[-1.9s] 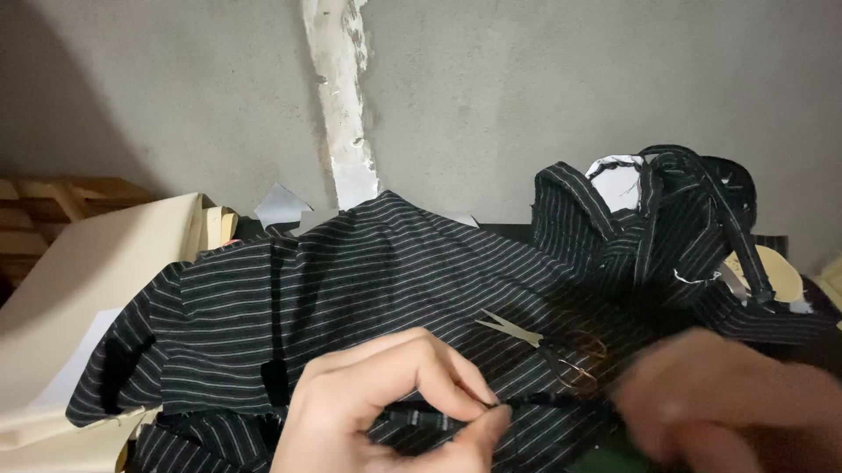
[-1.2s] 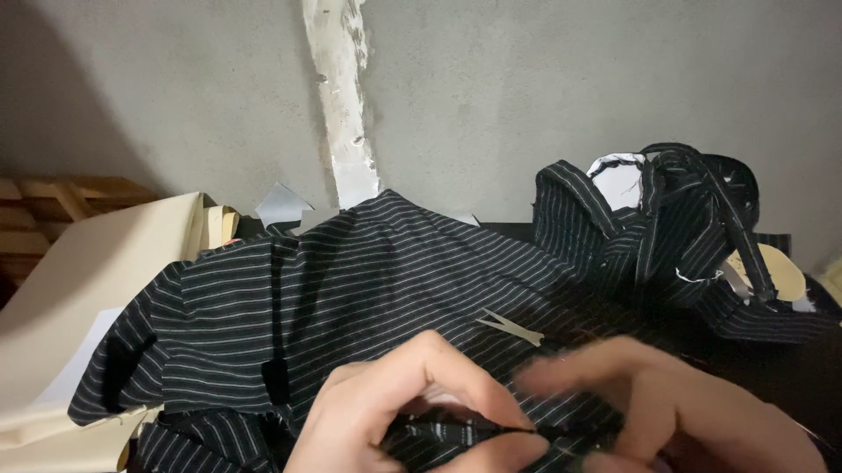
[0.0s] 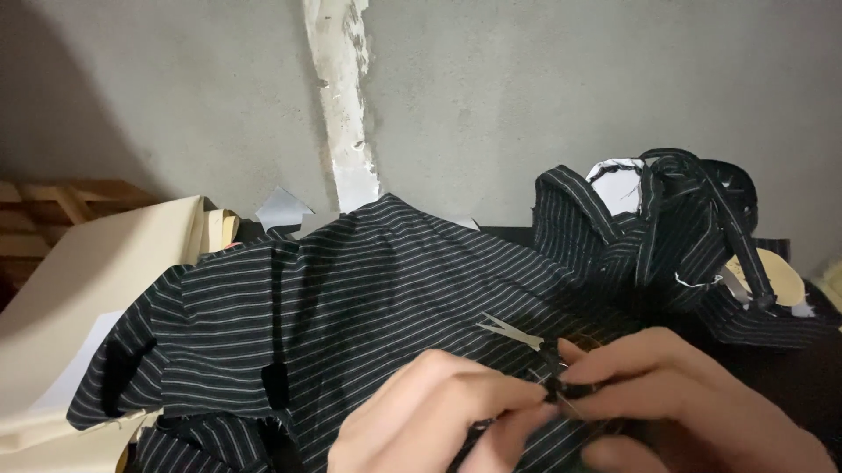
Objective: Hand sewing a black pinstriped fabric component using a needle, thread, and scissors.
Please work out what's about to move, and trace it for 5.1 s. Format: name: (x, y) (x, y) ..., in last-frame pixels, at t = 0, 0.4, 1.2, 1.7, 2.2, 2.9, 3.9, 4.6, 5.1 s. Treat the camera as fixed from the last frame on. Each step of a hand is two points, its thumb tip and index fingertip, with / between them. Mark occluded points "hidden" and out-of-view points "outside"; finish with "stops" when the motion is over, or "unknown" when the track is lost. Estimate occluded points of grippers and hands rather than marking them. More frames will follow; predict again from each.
narrow black pinstriped fabric strip: (550, 392) (560, 433) (496, 404) (473, 428) (477, 415) (447, 377) (507, 387) (514, 406) (520, 412)
sewing needle with thread: (563, 401) (576, 389) (656, 329) (741, 219) hidden hidden (532, 403) (564, 420) (568, 435)
left hand: (547, 378)/(552, 406) (548, 397)/(561, 452) (539, 400)/(528, 409) (515, 413)/(507, 432) (519, 409)/(512, 418) (431, 367)/(431, 378) (503, 380)/(498, 364) (515, 412)/(490, 446) (513, 407)/(515, 393)
right hand: (594, 438)/(562, 413) (619, 465)/(640, 407) (669, 264)/(679, 324) (780, 211)/(747, 236) (841, 224)/(810, 246) outside/(824, 276) (546, 428)/(587, 463) (577, 433)/outside (627, 472)/outside

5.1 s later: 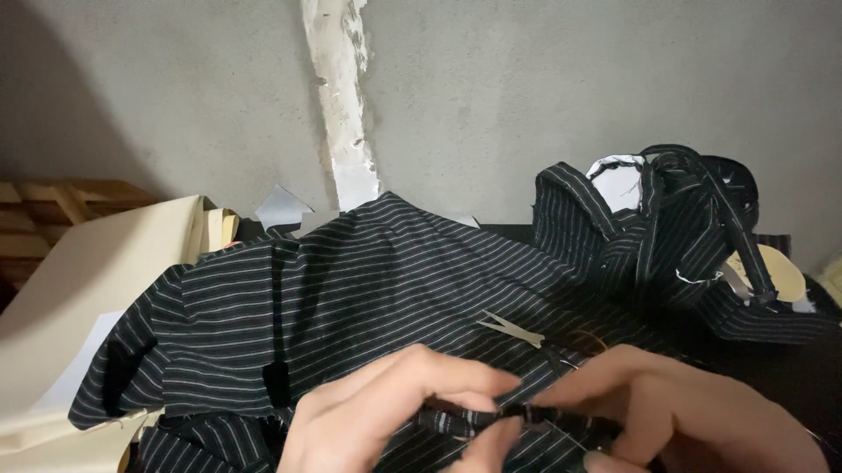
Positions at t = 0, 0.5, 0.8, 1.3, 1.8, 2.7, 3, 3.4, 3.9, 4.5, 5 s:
narrow black pinstriped fabric strip: (520, 414) (539, 415) (542, 412) (554, 383) (575, 408) (526, 362) (528, 352) (526, 349) (527, 352) (516, 365) (514, 348)
sewing needle with thread: (568, 436) (568, 435) (563, 422) (538, 363) (564, 362) (580, 373) (573, 368) (587, 356) (583, 333) hidden hidden
left hand: (513, 408)/(515, 395) (515, 387)/(540, 407) (495, 383)/(524, 425) (523, 371)/(557, 390) (539, 410)/(558, 430) (514, 360)/(519, 373) (505, 345)/(511, 359) (500, 337)/(510, 351) (506, 354)/(517, 365) (470, 368)/(478, 368) (481, 348)/(494, 350)
right hand: outside (596, 451)/outside (580, 426)/outside (584, 425)/(552, 406) (576, 381)/(529, 377) (625, 307)/(624, 356) (596, 355)/(589, 389) (564, 358)/(575, 393) (590, 324)/(616, 363) (572, 333)/(587, 372) (562, 327)/(569, 368)

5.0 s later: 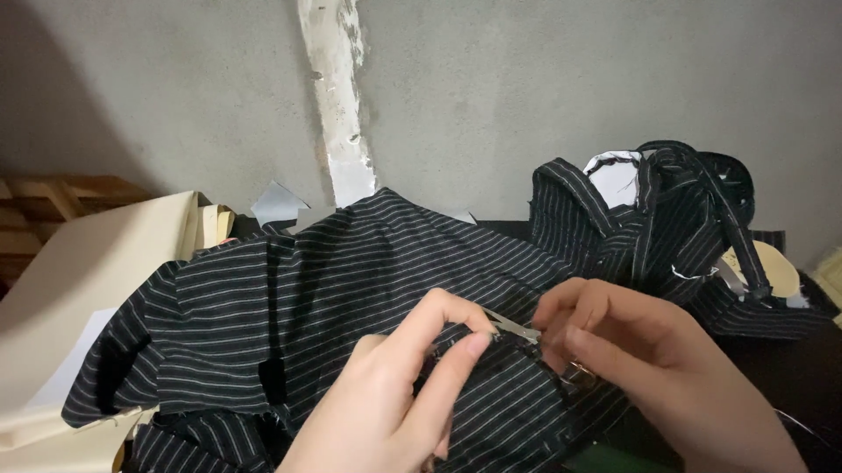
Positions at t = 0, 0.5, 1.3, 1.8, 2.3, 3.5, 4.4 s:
narrow black pinstriped fabric strip: (513, 343) (502, 337) (519, 344) (510, 339) (501, 343) (519, 400) (490, 434)
sewing needle with thread: hidden hidden (590, 374) hidden hidden (613, 236) (633, 159)
left hand: (480, 343)/(493, 345) (470, 340)/(481, 339) (487, 349)/(496, 349) (491, 350)/(495, 354) (467, 350)/(471, 355) (501, 409)/(494, 419) (540, 440)/(532, 452)
right hand: (561, 322)/(567, 362) (580, 321)/(596, 359) (583, 329)/(594, 363) (583, 296)/(532, 278) (613, 299)/(629, 337) (635, 226)/(629, 239) (664, 143)/(650, 156)

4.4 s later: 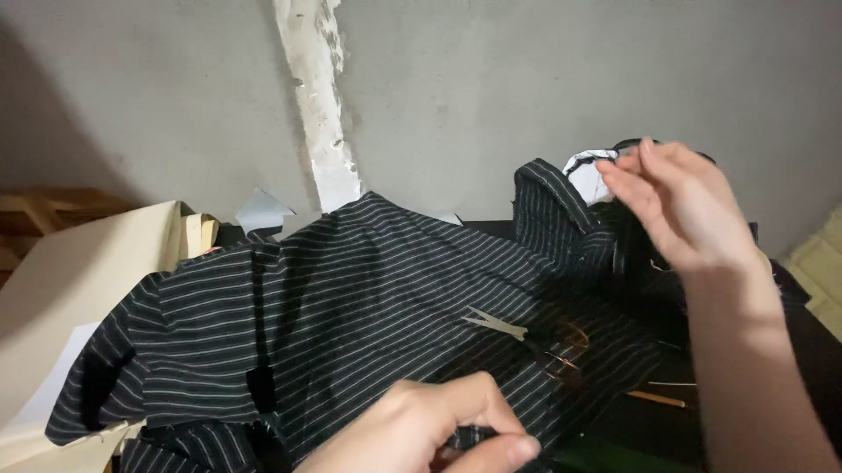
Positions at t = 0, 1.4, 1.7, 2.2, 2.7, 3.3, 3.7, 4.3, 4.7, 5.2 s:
narrow black pinstriped fabric strip: (480, 438) (428, 360) (472, 364) (494, 383) (499, 382) (499, 392) (510, 397) (540, 377) (532, 377) (524, 372)
sewing needle with thread: (613, 160) hidden hidden hidden hidden (532, 414) (530, 410) (529, 370) (533, 390) (486, 356)
left hand: (529, 442)/(521, 453) (464, 341)/(455, 371) (479, 393)/(472, 359) (502, 403)/(473, 417) (503, 380)/(470, 416) (500, 393)/(462, 399) (506, 388)/(472, 403) (437, 392)/(492, 425) (482, 380)/(509, 413) (470, 387)/(512, 404)
right hand: (641, 144)/(629, 157) (505, 389)/(495, 396) (537, 360)/(533, 387) (542, 366)/(542, 403) (536, 373)/(535, 409) (556, 429)/(576, 450) (550, 423)/(578, 447) (543, 380)/(568, 423) (570, 432)/(525, 411) (590, 382)/(571, 385)

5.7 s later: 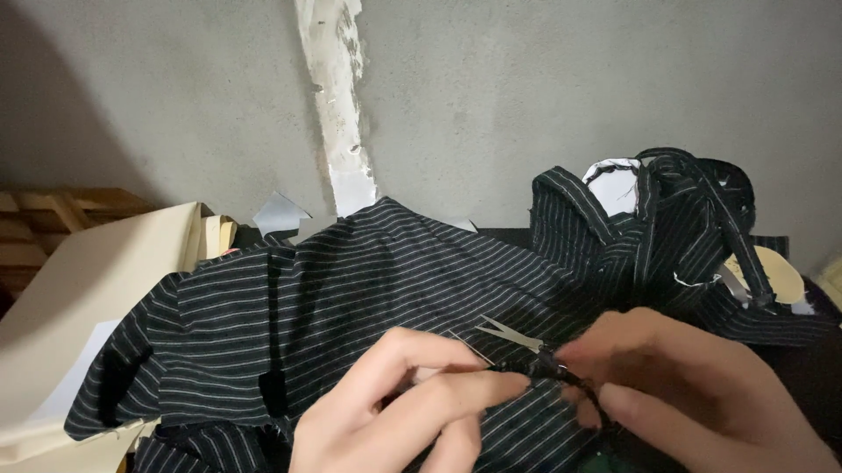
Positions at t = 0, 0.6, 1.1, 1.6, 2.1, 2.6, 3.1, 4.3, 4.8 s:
narrow black pinstriped fabric strip: (542, 369) (513, 353) (439, 276) (437, 277) (470, 307) (498, 347) (499, 409) (509, 416) (502, 439)
sewing needle with thread: (474, 349) (492, 359) (407, 293) (407, 298) (439, 327) (487, 359) (540, 390) hidden (598, 151)
left hand: (485, 368)/(530, 392) (452, 347)/(494, 357) (364, 307)/(394, 287) (361, 312)/(397, 289) (395, 326)/(430, 315) (451, 356)/(466, 331) (524, 418)/(535, 382) (551, 438)/(552, 405) (550, 462)/(556, 424)
right hand: (599, 391)/(556, 361) (601, 406)/(611, 441) outside/(515, 437) (580, 462)/(537, 449) (565, 334)/(556, 394) (535, 425)/(497, 406) (542, 393)/(536, 409) (585, 181)/(574, 187) (639, 107)/(628, 113)

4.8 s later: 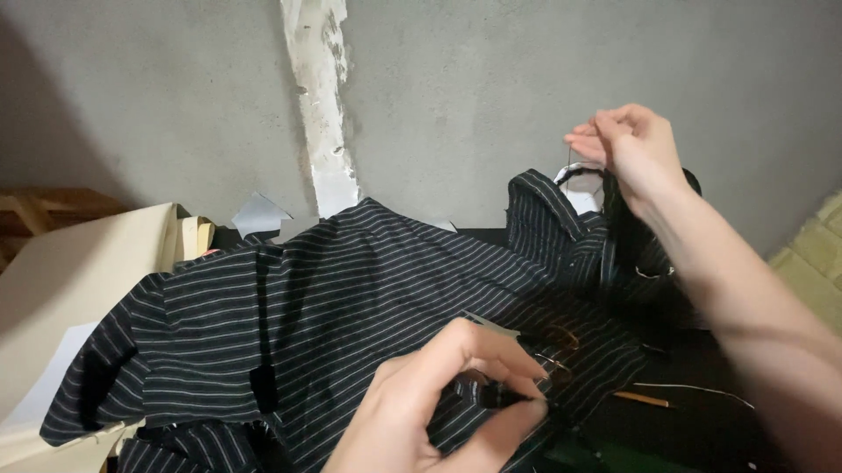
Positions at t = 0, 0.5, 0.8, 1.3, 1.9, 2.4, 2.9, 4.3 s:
narrow black pinstriped fabric strip: (497, 394) (507, 448) (474, 395) (498, 385) (494, 394) (488, 376) (490, 386) (481, 393)
sewing needle with thread: (568, 155) (633, 131) (652, 154) hidden hidden hidden hidden hidden
left hand: (537, 410)/(542, 378) (544, 468)/(558, 421) (500, 394)/(503, 409) (489, 379)/(473, 380) (492, 389)/(480, 397) (491, 394)/(469, 384) (508, 401)/(475, 376) (508, 392)/(484, 392)
right hand: (603, 116)/(594, 122) (664, 91)/(659, 86) (641, 114)/(639, 134) (550, 393)/(569, 427) (552, 395)/(584, 411) (573, 373)/(596, 404) (580, 390)/(609, 413) (583, 355)/(552, 336)

